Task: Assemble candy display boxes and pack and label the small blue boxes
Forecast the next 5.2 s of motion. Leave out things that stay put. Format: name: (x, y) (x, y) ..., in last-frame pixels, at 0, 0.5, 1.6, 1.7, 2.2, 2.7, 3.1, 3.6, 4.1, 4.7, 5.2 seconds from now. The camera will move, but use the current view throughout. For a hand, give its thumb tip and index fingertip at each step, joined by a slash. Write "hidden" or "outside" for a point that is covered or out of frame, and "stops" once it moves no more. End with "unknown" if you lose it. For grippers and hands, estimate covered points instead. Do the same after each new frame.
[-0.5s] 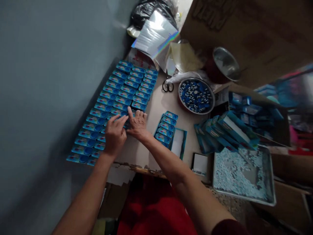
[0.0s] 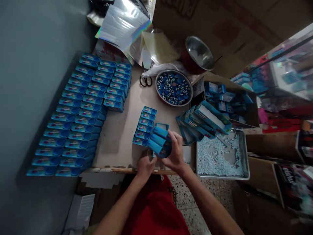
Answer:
teal display tray: (144, 129) (144, 129) (144, 129) (144, 129) (144, 129) (144, 129) (144, 129) (144, 130) (140, 107) stops
teal display tray: (162, 143) (160, 148) (162, 142) (162, 142) (162, 142) (162, 143) (163, 140) (161, 138) (154, 115) stops
teal display tray: (213, 117) (213, 117) (213, 117) (213, 117) (213, 117) (213, 117) (213, 117) (213, 117) (213, 117) (214, 115) (271, 119)
bunch of small blue boxes: (142, 136) (142, 136) (142, 136) (142, 136) (142, 136) (142, 136) (142, 136) (142, 136) (136, 111) stops
bunch of small blue boxes: (159, 141) (163, 133) (166, 131) (166, 131) (166, 131) (166, 131) (166, 131) (166, 127) (160, 105) stops
bunch of small blue boxes: (114, 98) (114, 98) (115, 103) (114, 100) (149, 164) (160, 151) (160, 147) (158, 144) (152, 119) stops
right hand: (159, 152)/(168, 130) (163, 141)/(164, 124) (109, 111)/(104, 94) (110, 109)/(105, 89) (147, 175)/(148, 156) (159, 162)/(157, 150) (158, 156)/(161, 140) (168, 139)/(174, 132) (165, 116)/(168, 109) (220, 125)/(216, 123) (246, 140)/(246, 136)

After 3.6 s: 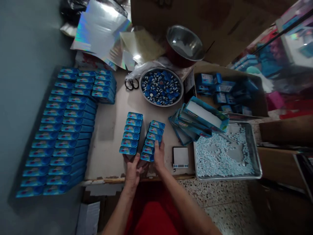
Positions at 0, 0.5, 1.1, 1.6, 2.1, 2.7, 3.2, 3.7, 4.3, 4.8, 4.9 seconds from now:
teal display tray: (132, 137) (123, 114) stops
teal display tray: (152, 143) (140, 120) stops
teal display tray: hidden hidden (193, 121) (195, 119) (99, 170) (118, 159) (118, 159) (118, 159) (121, 162) (116, 162) (116, 162)
teal display tray: (206, 114) (206, 114) (206, 111) (271, 110) (148, 162) (148, 155) stops
bunch of small blue boxes: (130, 144) (119, 119) (121, 121) stops
bunch of small blue boxes: (156, 131) (145, 109) stops
bunch of small blue boxes: (149, 150) (137, 125) stops
bunch of small blue boxes: (58, 180) (58, 180) (58, 180) (58, 180) (58, 180) (58, 180) (59, 181) (59, 182) (120, 147) (118, 148) (119, 145)
left hand: (138, 154)/(132, 149) (131, 132)/(118, 129) (183, 124)/(181, 121) (184, 118)/(184, 119) (102, 192)/(100, 192) (24, 203)/(14, 212) (40, 181)/(33, 189) (20, 207)/(41, 196) (114, 157)/(114, 148) (76, 180)/(74, 175) (27, 199)/(21, 196)
right hand: (157, 144)/(164, 135) (149, 121)/(153, 112) (212, 123)/(208, 121) (238, 141)/(239, 135) (159, 164)/(161, 165) (84, 162)/(85, 162) (60, 198)/(70, 168) (57, 192)/(56, 168) (120, 159)/(116, 137) (106, 159)/(107, 141) (90, 173)/(90, 162)

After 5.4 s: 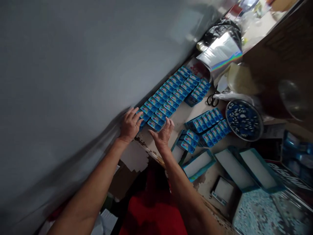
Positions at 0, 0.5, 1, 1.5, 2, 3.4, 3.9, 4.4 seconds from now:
bunch of small blue boxes: (156, 121) (155, 121) (159, 141) (181, 159) (180, 156) stops
bunch of small blue boxes: (135, 125) (135, 125) (135, 125) (135, 125) hidden (154, 162) (215, 162) (215, 160)
left hand: (143, 118)/(143, 112) (149, 118)/(153, 110) stops
right hand: (151, 126)/(167, 116) (152, 129)/(162, 115) (156, 148)/(166, 130) (179, 167)/(180, 156) (176, 163)/(185, 147) (150, 175)/(167, 147) (213, 170)/(231, 159) (212, 165)/(225, 151)

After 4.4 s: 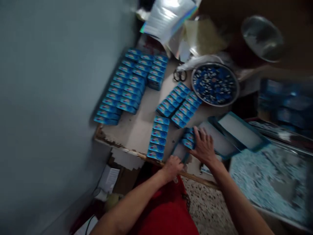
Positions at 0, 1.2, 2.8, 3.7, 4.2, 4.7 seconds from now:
teal display tray: (158, 139) (158, 139) (158, 139) (148, 145) (142, 148) (169, 94)
teal display tray: (182, 149) (175, 152) (187, 149) stops
bunch of small blue boxes: (160, 127) (160, 127) (160, 127) (152, 130) (147, 132) (177, 79)
bunch of small blue boxes: (156, 148) (156, 148) (156, 148) (145, 153) (138, 156) (164, 98)
bunch of small blue boxes: (108, 114) (100, 121) (180, 156) stops
left hand: (182, 170)/(179, 170) (88, 110)/(93, 108) (176, 162)/(174, 156) unknown
right hand: (187, 145)/(194, 127) (99, 130)/(102, 109) (179, 164)/(185, 149) unknown

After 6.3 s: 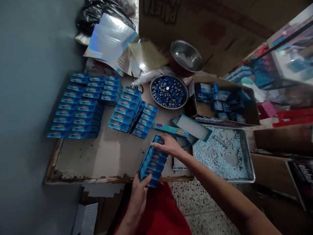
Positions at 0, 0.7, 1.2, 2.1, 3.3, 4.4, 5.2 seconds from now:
teal display tray: (152, 163) (147, 121) stops
teal display tray: (171, 130) (174, 131) (163, 153) (144, 151) hidden (147, 156) (147, 156)
bunch of small blue boxes: (158, 149) (152, 109) stops
bunch of small blue boxes: (150, 174) (143, 128) stops
bunch of small blue boxes: (83, 129) (83, 129) (83, 129) (81, 129) (151, 161) (158, 144) (158, 144)
left hand: (151, 173)/(149, 166) (136, 149)/(133, 143) (118, 159)/(114, 155) (60, 165)/(58, 160) unknown
right hand: (151, 144)/(156, 140) (160, 126)/(163, 114) (168, 150)/(169, 144) (76, 140)/(77, 124) (151, 171)/(156, 151) (120, 178)/(112, 167) (58, 136)/(54, 118)

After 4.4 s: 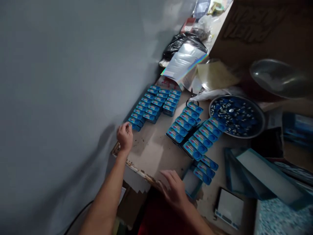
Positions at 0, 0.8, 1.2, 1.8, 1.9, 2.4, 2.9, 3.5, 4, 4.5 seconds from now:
teal display tray: (195, 180) (195, 180) (195, 180) (201, 185) (200, 183) (198, 179) (197, 176) (210, 165) (216, 154) (216, 154)
teal display tray: (271, 178) (271, 178) (271, 178) (271, 178) (271, 178) (271, 178) (271, 178) (271, 178) (263, 170) (164, 183)
bunch of small blue boxes: (206, 169) (206, 169) (206, 169) (206, 169) (206, 169) (206, 169) (206, 169) (216, 154) (221, 143) (221, 143)
bunch of small blue boxes: (136, 120) (134, 122) (132, 149) (196, 193) (194, 191) (190, 186) (191, 184) (206, 172) (212, 161) (212, 161)
left hand: (133, 127)/(131, 124) (132, 115)/(133, 114) unknown
right hand: (163, 182)/(161, 168) (130, 125)/(133, 112) (131, 155)/(134, 135) (192, 202)/(195, 189) (192, 200)/(196, 186) (190, 199)/(190, 178) (191, 193)/(196, 176) unknown

